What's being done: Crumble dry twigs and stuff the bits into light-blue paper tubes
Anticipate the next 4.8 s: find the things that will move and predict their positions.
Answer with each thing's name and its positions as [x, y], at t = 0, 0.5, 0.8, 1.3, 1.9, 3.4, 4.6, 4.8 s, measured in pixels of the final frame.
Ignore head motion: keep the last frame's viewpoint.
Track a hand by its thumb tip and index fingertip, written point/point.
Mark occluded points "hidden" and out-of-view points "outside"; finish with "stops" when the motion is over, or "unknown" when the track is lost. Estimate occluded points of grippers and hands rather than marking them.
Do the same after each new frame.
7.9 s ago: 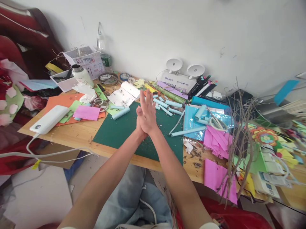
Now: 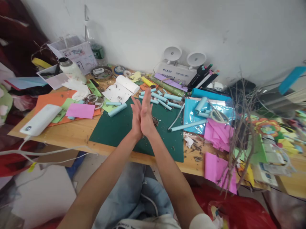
small clump of dry brown twigs: hidden [139, 118] [144, 118] [149, 117] [149, 116] [150, 116] [150, 114] [150, 117]
left hand: [131, 104]/[138, 93] [128, 105]/[140, 101] [130, 101]/[144, 98] [149, 118]/[148, 115] [148, 118]/[146, 115] [147, 117]/[149, 113] [145, 116]/[147, 113] [149, 119]/[150, 114]
right hand: [144, 108]/[150, 90] [156, 102]/[150, 89] [145, 121]/[139, 113] [152, 118]/[151, 115] [152, 117]/[151, 115] [151, 118]/[152, 113] [153, 117]/[151, 115] [151, 119]/[152, 114]

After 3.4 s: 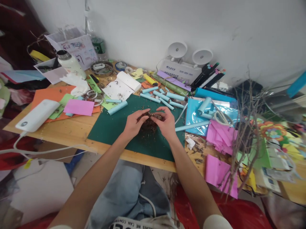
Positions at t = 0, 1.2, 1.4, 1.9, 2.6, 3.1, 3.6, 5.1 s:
left hand: [148, 116]/[150, 112] [146, 115]/[148, 112] [150, 118]/[151, 113] [148, 117]/[150, 113] [147, 116]/[148, 117] [147, 116]/[147, 117] [145, 117]/[149, 115] [145, 128]/[143, 115]
right hand: [152, 117]/[154, 112] [154, 116]/[152, 114] [152, 118]/[154, 113] [152, 117]/[151, 115] [155, 115]/[155, 114] [154, 117]/[154, 113] [157, 115]/[154, 112] [161, 133]/[164, 123]

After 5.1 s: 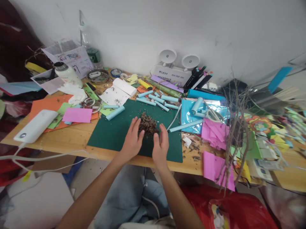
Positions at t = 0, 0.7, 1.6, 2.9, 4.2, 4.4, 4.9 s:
left hand: [143, 130]/[140, 117] [143, 119]/[142, 111] [131, 111]/[139, 106] [143, 128]/[144, 125] [142, 118]/[143, 118] [143, 114]/[146, 114] [148, 116]/[149, 113]
right hand: [158, 134]/[161, 124] [148, 114]/[146, 111] [158, 110]/[151, 109] [157, 125]/[150, 123] [148, 120]/[145, 116] [147, 118]/[144, 118] [151, 117]/[150, 115]

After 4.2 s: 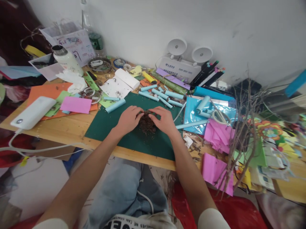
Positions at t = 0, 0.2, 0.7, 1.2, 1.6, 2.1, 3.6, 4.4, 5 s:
left hand: [142, 114]/[143, 114] [144, 110]/[147, 110] [149, 113]/[150, 109] [151, 115]/[151, 112] [148, 112]/[148, 112] [152, 116]/[151, 113] [137, 116]/[143, 118] [143, 112]/[146, 112] [150, 116]/[149, 114]
right hand: [149, 116]/[146, 112] [147, 114]/[145, 114] [152, 114]/[151, 111] [154, 112]/[155, 111] [152, 113]/[151, 112] [152, 114]/[151, 112] [148, 128]/[140, 120] [150, 119]/[146, 117] [152, 115]/[150, 113]

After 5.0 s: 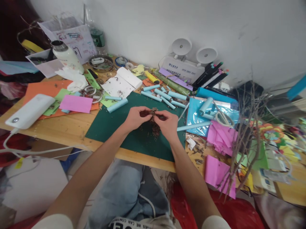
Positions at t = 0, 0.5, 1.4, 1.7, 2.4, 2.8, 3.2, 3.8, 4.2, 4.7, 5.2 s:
left hand: [153, 117]/[152, 114] [153, 113]/[151, 112] [151, 118]/[151, 116] [150, 118]/[150, 112] [154, 116]/[153, 115] [154, 114]/[152, 115] [152, 115]/[153, 116] [151, 113]/[152, 115] [148, 114]/[148, 117] stops

